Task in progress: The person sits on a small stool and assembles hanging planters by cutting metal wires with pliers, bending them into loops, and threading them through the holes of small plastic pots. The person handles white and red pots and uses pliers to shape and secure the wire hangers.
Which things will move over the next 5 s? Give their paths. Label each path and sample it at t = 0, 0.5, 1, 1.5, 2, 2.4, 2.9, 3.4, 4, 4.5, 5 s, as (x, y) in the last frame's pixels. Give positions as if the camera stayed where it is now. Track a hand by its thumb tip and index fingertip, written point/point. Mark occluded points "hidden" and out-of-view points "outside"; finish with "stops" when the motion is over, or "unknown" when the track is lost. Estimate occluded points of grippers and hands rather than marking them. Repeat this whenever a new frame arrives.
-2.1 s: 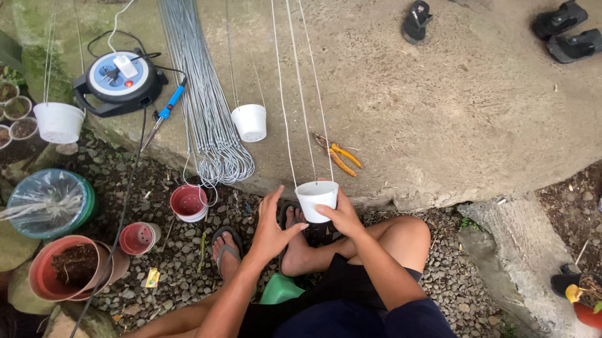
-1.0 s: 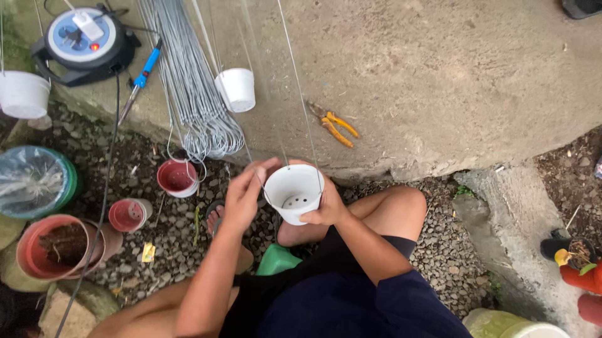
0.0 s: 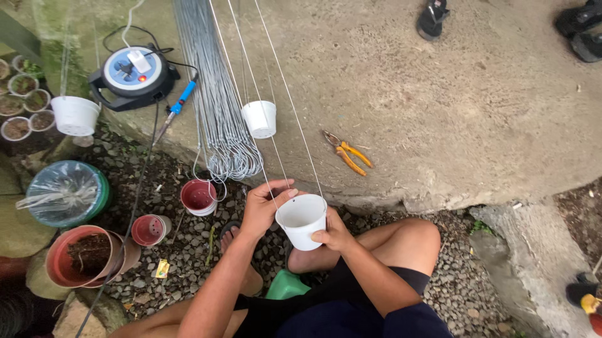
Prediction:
white plastic pot with wire hanger: (303, 221) (332, 192) (308, 131) (293, 101) (281, 120) stops
left hand: (291, 194)/(293, 183) (249, 215)/(253, 204) (263, 216)/(267, 206) (247, 210)/(248, 199) (268, 295)/(266, 266) (269, 290)/(262, 262) stops
right hand: (315, 235)/(300, 198) (338, 191)/(332, 176) (308, 125)/(309, 124) (288, 97)/(295, 98) (284, 173)/(286, 167) (220, 207)/(210, 203) (226, 197)/(217, 188) (225, 192)/(224, 189) (220, 189)/(211, 186) (207, 187)/(209, 183) (222, 186)/(224, 178)

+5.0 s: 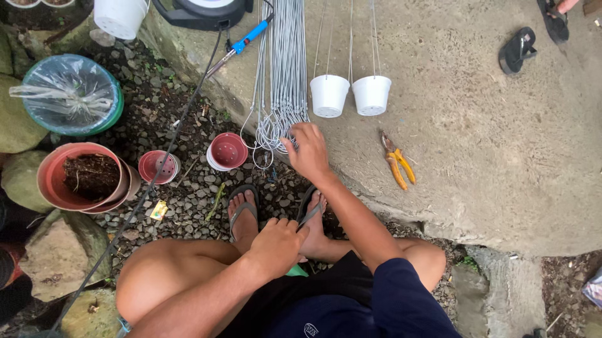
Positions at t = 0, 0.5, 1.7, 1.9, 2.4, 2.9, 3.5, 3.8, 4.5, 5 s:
left hand: (302, 261)/(302, 232) (300, 255)/(305, 226) (300, 258)/(305, 224) (302, 259)/(304, 226) (295, 243)/(297, 219) (273, 158)/(268, 133) (277, 142)/(268, 126) (271, 141)/(263, 123) (268, 131)/(265, 114) (269, 141)/(267, 121)
right hand: (284, 138)/(290, 130) (298, 126)/(304, 125) (313, 132)/(319, 132) (307, 135)/(307, 130) (283, 134)/(291, 137) (292, 145)/(289, 137) (294, 139)/(293, 133) (296, 145)/(290, 137) (280, 130)/(284, 133) (283, 125)/(285, 130)

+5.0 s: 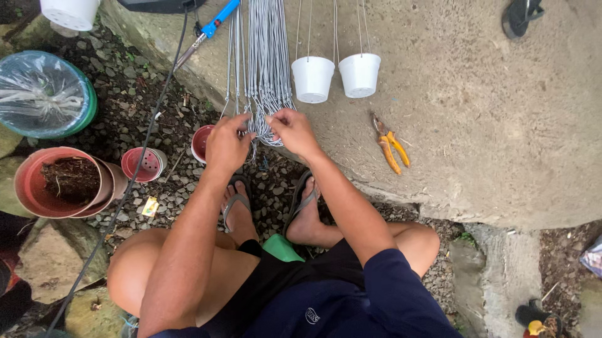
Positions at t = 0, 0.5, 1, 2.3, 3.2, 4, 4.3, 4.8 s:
three-strand wire hanger with hook: hidden hidden (270, 94) (291, 158) hidden (403, 225) (353, 149) (488, 323)
left hand: (254, 137)/(250, 116) (259, 141)/(257, 126) (260, 144)/(259, 132) (278, 152)/(296, 130) unknown
right hand: (268, 118)/(271, 123) (284, 121)/(281, 126) (280, 125)/(279, 130) (293, 246)/(297, 239) (315, 226)/(316, 217) (315, 201)/(289, 191) (315, 190)/(295, 193) (392, 252)/(388, 234)

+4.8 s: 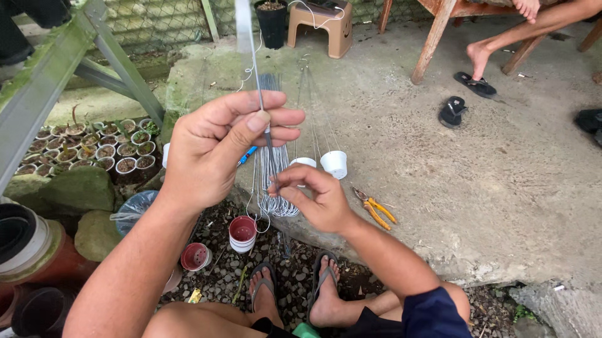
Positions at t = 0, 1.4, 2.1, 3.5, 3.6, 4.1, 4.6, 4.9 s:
three-strand wire hanger with hook: (271, 161) (268, 187) (274, 183) (270, 186) (269, 186) (273, 198) stops
left hand: (259, 116)/(278, 95) (270, 140)/(266, 117) (273, 147)/(282, 122) (270, 150)/(275, 127) (271, 153)/(274, 131) (279, 159)/(277, 143) (278, 161)/(280, 139) (271, 157)/(272, 140)
right hand: (286, 191)/(280, 182) (277, 193)/(280, 186) (280, 188)/(284, 184) (282, 190)/(285, 186) (282, 189)/(284, 186) (280, 202)/(285, 196) stops

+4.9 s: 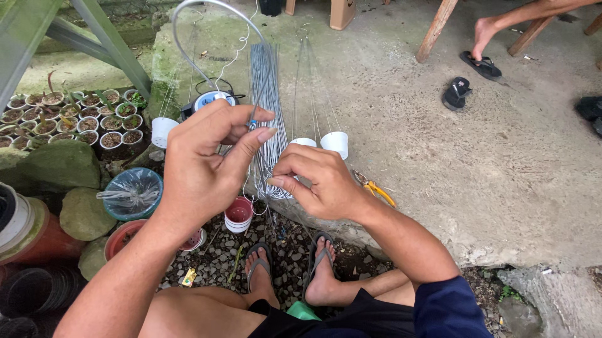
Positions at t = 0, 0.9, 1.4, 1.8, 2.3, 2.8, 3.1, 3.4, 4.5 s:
three-strand wire hanger with hook: (264, 180) (271, 192) (262, 191) (263, 192) (278, 193) (313, 156) (332, 158) (352, 155) (345, 168)
left hand: (265, 135)/(266, 116) (278, 152)/(277, 124) (260, 143)/(263, 124) (260, 140)/(263, 116) (264, 121)/(261, 90) (314, 179)/(320, 154) (323, 194)/(329, 174) (326, 209)/(330, 198) (336, 234)/(341, 228)
right hand: (274, 183)/(280, 178) (271, 193)/(278, 189) (270, 194)/(275, 188) (275, 199)/(277, 195) (305, 256)/(299, 253) (317, 244)/(312, 241) (328, 213)/(322, 208) (351, 169)/(347, 165) (353, 150)/(354, 153)

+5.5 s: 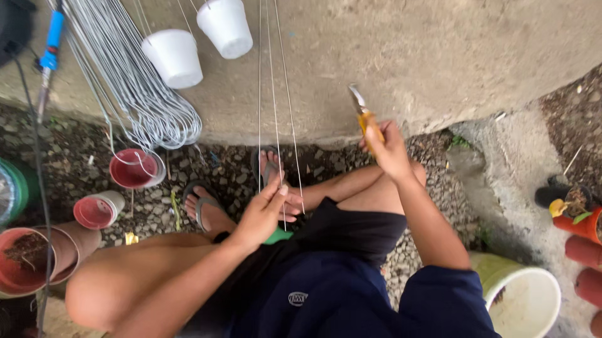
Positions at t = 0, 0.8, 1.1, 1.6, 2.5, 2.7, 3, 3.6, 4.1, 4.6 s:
three-strand wire hanger with hook: (276, 103) (284, 161) (284, 163) (284, 166) (284, 167) (286, 166) (288, 166) (285, 169) (279, 171) (278, 171)
orange-handled pliers: (367, 120) (333, 248) (332, 249) (331, 248) (330, 251) (330, 254) (327, 251) (326, 242) (328, 264) (321, 260)
left hand: (285, 188)/(285, 170) (289, 230)/(299, 226) (290, 233)/(300, 229) (291, 235)/(300, 232) (291, 233)/(299, 234) (291, 235)/(299, 237) (292, 239)/(299, 239) (292, 243)/(298, 243) (283, 243)/(290, 238) (281, 245)/(287, 240)
right hand: (363, 132)/(364, 129) (343, 263)/(344, 255) (343, 265)/(344, 256) (342, 264)/(350, 252) (338, 266)/(336, 246) (336, 265)/(334, 245) (337, 257)/(335, 233) (345, 244)/(343, 230) (340, 270)/(340, 280) (331, 260)/(339, 281)

